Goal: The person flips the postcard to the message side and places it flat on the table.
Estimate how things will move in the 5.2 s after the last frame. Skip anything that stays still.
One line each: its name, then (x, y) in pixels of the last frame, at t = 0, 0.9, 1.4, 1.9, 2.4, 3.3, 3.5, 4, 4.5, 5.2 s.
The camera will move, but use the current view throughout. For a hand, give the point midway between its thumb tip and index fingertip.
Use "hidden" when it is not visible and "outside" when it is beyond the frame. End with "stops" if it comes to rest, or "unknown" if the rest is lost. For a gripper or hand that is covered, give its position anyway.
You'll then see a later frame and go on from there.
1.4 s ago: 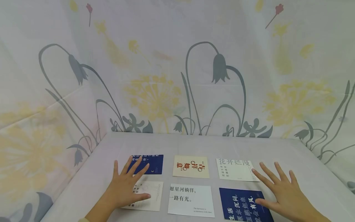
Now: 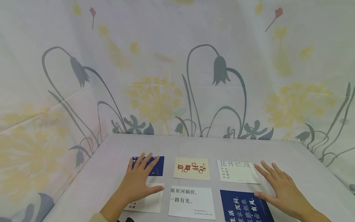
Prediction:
left hand: (163, 171) (174, 166) (182, 164) (192, 165) (201, 165) (219, 167) (222, 168) (226, 170) (228, 173) (227, 173)
right hand: (254, 177) (252, 174) (250, 173) (250, 171) (250, 169) (248, 169) (248, 169) (246, 170) (246, 175) (248, 176)

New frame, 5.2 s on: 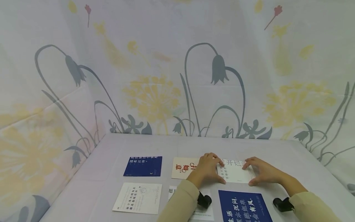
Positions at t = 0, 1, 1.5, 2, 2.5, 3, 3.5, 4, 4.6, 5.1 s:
white postcard with gray characters: (236, 171) (237, 169) (237, 166) (237, 162) (235, 160) (236, 160) (237, 161) (236, 162) (237, 166) (237, 169)
left hand: (226, 173) (223, 168) (223, 164) (219, 158) (217, 159) (217, 157) (217, 158) (216, 157) (217, 162) (219, 168)
right hand: (246, 176) (251, 168) (255, 163) (256, 163) (255, 161) (256, 159) (255, 159) (254, 160) (255, 163) (254, 166)

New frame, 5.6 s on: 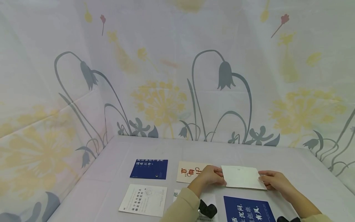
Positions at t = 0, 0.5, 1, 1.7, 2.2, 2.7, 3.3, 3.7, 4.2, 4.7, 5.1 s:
left hand: (225, 177) (226, 177) (225, 174) (226, 176) (228, 182) (230, 191) (233, 209) (235, 214) (234, 216) (234, 215) (234, 213)
right hand: (259, 174) (259, 175) (260, 174) (261, 176) (259, 179) (258, 186) (258, 205) (259, 212) (262, 218) (262, 214) (264, 208)

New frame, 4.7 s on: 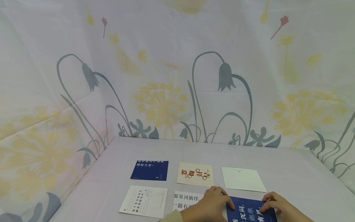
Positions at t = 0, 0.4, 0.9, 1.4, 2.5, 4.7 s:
navy postcard with large white characters: (251, 212) (251, 211) (252, 210) (252, 207) (252, 197) (252, 209)
left hand: (235, 217) (234, 214) (234, 208) (231, 201) (229, 192) (230, 203)
right hand: (263, 216) (265, 210) (268, 202) (273, 206) (278, 199) (272, 203)

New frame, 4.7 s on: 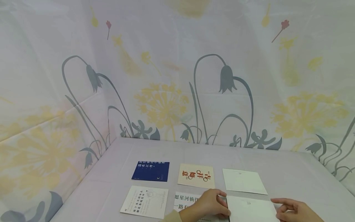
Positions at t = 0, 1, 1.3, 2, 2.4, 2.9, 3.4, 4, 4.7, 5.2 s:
left hand: (230, 204) (230, 208) (230, 206) (224, 199) (218, 195) (211, 190) (203, 184) (195, 177) (188, 172) (184, 169)

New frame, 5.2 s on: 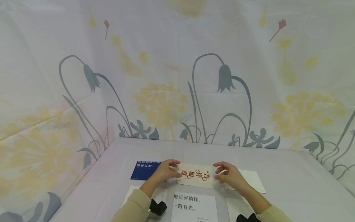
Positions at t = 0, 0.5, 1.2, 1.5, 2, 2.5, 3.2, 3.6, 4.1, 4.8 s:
cream postcard with red characters: (195, 175) (195, 175) (195, 175) (195, 175) (195, 174) (195, 174) (196, 170) (197, 167) (197, 164) (197, 162)
left hand: (183, 169) (183, 168) (184, 172) (184, 174) (185, 174) (185, 174) (185, 169) (185, 163) (183, 160) (180, 159)
right hand: (215, 170) (210, 169) (207, 175) (207, 177) (207, 177) (206, 177) (209, 172) (213, 167) (215, 164) (215, 164)

